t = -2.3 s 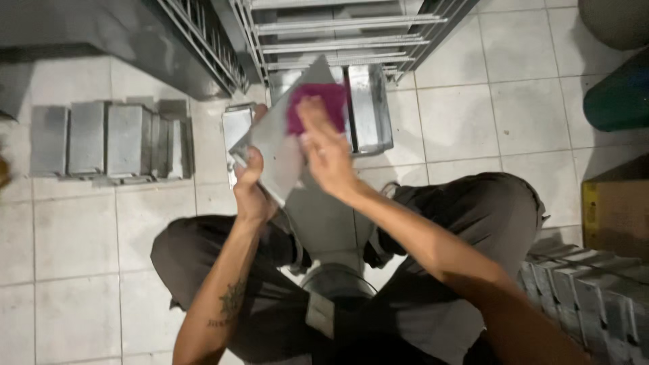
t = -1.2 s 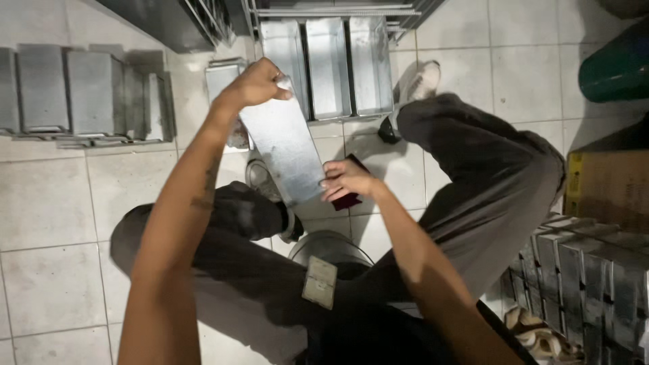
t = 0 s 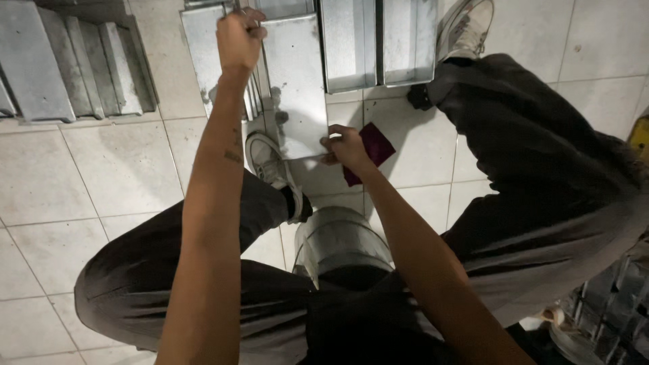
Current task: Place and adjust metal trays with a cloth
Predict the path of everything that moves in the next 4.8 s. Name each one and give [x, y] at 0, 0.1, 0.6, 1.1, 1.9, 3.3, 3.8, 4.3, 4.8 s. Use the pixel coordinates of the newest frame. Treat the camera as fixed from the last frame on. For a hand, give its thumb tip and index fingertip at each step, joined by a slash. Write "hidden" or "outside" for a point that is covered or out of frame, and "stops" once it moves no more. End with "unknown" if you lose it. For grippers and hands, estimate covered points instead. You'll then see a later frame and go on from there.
magenta cloth: [373, 148] [373, 148] [373, 148] [373, 148] [373, 148] [367, 154] [329, 151] [307, 90] [255, 102]
metal lid with gray smudges: [295, 88] [298, 100] [300, 153] [297, 141] [289, 70] [296, 13] stops
metal lid with rust patch: [205, 56] [205, 56] [205, 56] [205, 56] [205, 56] [205, 48] [196, 47] [161, 57] [301, 248]
left hand: [266, 27]/[271, 17] [253, 41]/[273, 42] [280, 98]/[282, 92] [282, 93]/[282, 83] [263, 28]/[260, 27] [245, 62]/[186, 48] [228, 66]/[179, 37] [162, 30]/[161, 20] [211, 104]/[285, 79]
right hand: [323, 146]/[321, 144] [330, 155]/[327, 148] [341, 197]/[327, 196] [335, 190]/[323, 180] [311, 125]/[313, 129] [355, 152]/[377, 148] [319, 158]/[327, 154] [295, 105]/[297, 81] [304, 208]/[256, 164]

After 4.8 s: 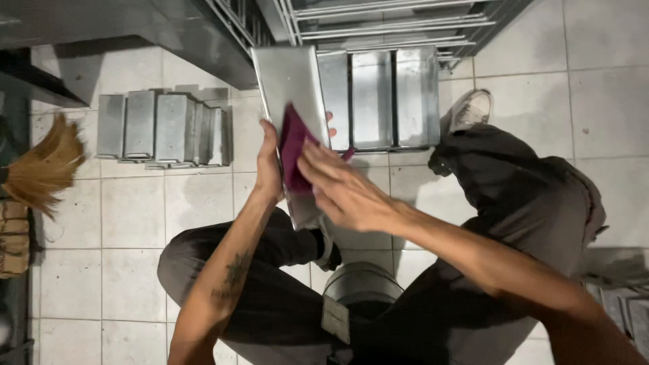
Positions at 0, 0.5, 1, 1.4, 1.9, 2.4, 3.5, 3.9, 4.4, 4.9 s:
magenta cloth: [297, 147] [321, 97] [296, 176] [354, 128] [403, 103] [315, 157] [355, 94] [377, 87] [366, 154] [328, 138]
metal lid with rust patch: [293, 127] [332, 180] [268, 127] [313, 143] [366, 117] [361, 124] [325, 151] [330, 151] [309, 164] [302, 140]
left hand: [270, 121]/[314, 122] [304, 149]/[322, 152] [246, 141]/[293, 120] [313, 151]/[312, 143] [320, 162]/[315, 136] [291, 147]/[298, 149] [297, 183]/[292, 186] [302, 180]/[286, 189] [272, 180]/[266, 183] [252, 130]/[265, 111]
right hand: [317, 198]/[289, 161] [309, 191]/[301, 174] [314, 207]/[312, 211] [356, 141]/[356, 131] [399, 96]/[404, 94] [325, 183]/[317, 185] [372, 107]/[365, 79] [384, 110]/[375, 107] [357, 171]/[370, 174] [338, 180]/[331, 158]

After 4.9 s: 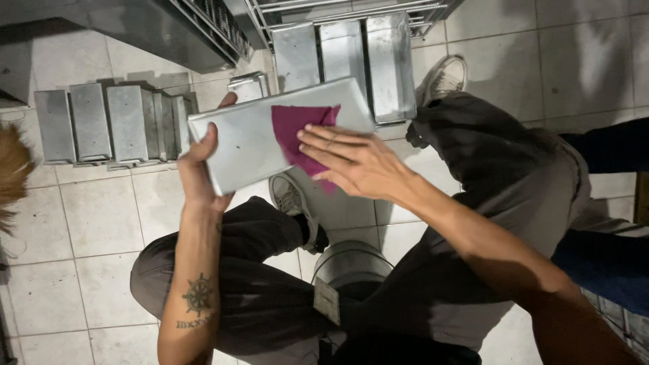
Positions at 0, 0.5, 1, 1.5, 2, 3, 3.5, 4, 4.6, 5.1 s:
magenta cloth: [301, 132] [329, 84] [356, 147] [346, 199] [346, 199] [346, 199] [346, 199] [346, 199] [346, 199] [338, 201]
metal lid with rust patch: [274, 137] [297, 130] [223, 129] [314, 136] [362, 168] [357, 164] [354, 113] [353, 89] [352, 78] [347, 70]
left hand: [217, 129]/[229, 104] [244, 134]/[249, 133] [197, 133]/[180, 97] [248, 114]/[267, 118] [339, 147]/[334, 148] [333, 149]/[335, 153] [333, 140]/[314, 113] [338, 149]/[316, 117] [336, 141]/[315, 118] [254, 129]/[241, 120]
right hand: [316, 175]/[308, 151] [321, 133]/[310, 117] [358, 153]/[353, 150] [340, 173]/[337, 160] [370, 212]/[368, 203] [373, 215]/[368, 202] [358, 169]/[367, 167] [357, 159]/[359, 161] [360, 137]/[357, 138] [352, 211]/[350, 198]

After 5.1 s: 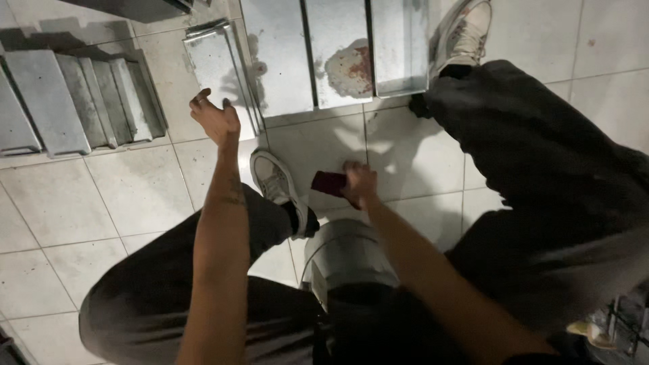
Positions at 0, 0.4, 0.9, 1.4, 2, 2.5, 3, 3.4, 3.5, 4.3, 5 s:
magenta cloth: [333, 185] [321, 171] [331, 155] [398, 135] [417, 142] [319, 167] [372, 118] [292, 161] [339, 218] [255, 178] hidden
plain metal lid: [216, 79] [214, 65] [186, 74] [210, 162] [267, 218] [326, 241] [342, 265] [255, 240] outside [239, 363] [353, 306]
left hand: [226, 98]/[208, 86] [251, 91]/[198, 77] [214, 94]/[172, 72] [228, 124]/[240, 122] [252, 120]/[325, 101] [281, 136]/[338, 121] [271, 158]/[334, 173] [219, 143]/[278, 122] [244, 163]/[318, 134] [217, 155]/[284, 107] [310, 198]/[361, 159]
right hand: [348, 188]/[345, 173] [328, 183]/[331, 183] [331, 160]/[330, 149] [394, 112]/[398, 108] [425, 83]/[423, 82] [317, 173]/[307, 137] [335, 100]/[329, 50] [335, 152]/[310, 158] [340, 101]/[327, 81] [302, 226]/[279, 216] [362, 68]/[341, 73]

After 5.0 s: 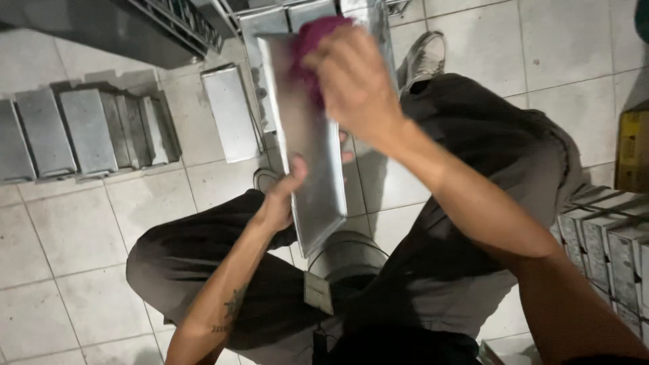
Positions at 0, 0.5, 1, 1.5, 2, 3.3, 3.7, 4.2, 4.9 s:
magenta cloth: [314, 51] [329, 130] [350, 113] [294, 72] [278, 128] [372, 172] [370, 177] [367, 183] [367, 183]
plain metal lid: [307, 144] [303, 76] [297, 120] [319, 145] [233, 93] [265, 86] [378, 123] [389, 162] [382, 140]
left hand: [299, 166]/[341, 149] [333, 155]/[283, 86] [283, 145]/[285, 128] [315, 174]/[309, 131] [260, 153]/[248, 118] [265, 114]/[247, 99] [367, 128]/[365, 127] [370, 157]/[369, 150] [357, 139]/[355, 131]
right hand: [324, 62]/[312, 69] [318, 134]/[319, 116] [339, 92]/[339, 75] [301, 131]/[274, 115] [298, 174]/[276, 161] [380, 190]/[374, 177] [405, 185]/[398, 170] [409, 210]/[406, 199] [397, 187]/[398, 180]

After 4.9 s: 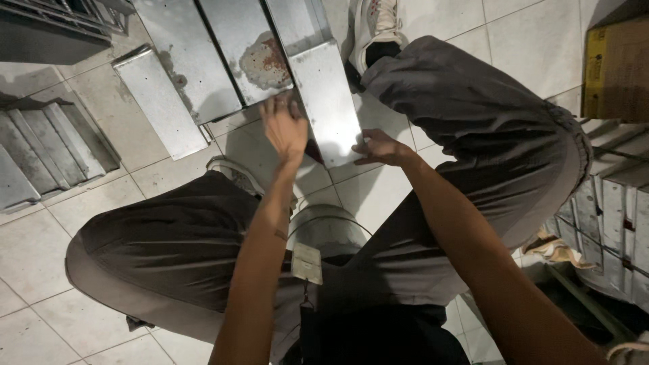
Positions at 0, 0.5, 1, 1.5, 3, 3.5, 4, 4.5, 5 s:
metal lid with gray smudges: [191, 56] [191, 56] [191, 56] [191, 56] outside hidden hidden hidden hidden
metal lid with rust patch: [247, 43] [247, 43] [247, 43] [247, 43] [415, 150] hidden hidden hidden hidden
plain metal lid: [327, 103] [313, 72] [301, 37] [300, 27] hidden hidden hidden hidden hidden
metal triple loaf pan: [289, 22] [289, 22] [289, 22] [270, 29] hidden hidden hidden hidden hidden
left hand: [295, 109]/[291, 99] [303, 103]/[286, 67] [303, 103]/[280, 65] [215, 71]/[196, 62] outside unknown
right hand: [350, 153]/[352, 143] [343, 123]/[351, 109] [325, 62]/[348, 65] [319, 49]/[333, 47] outside unknown

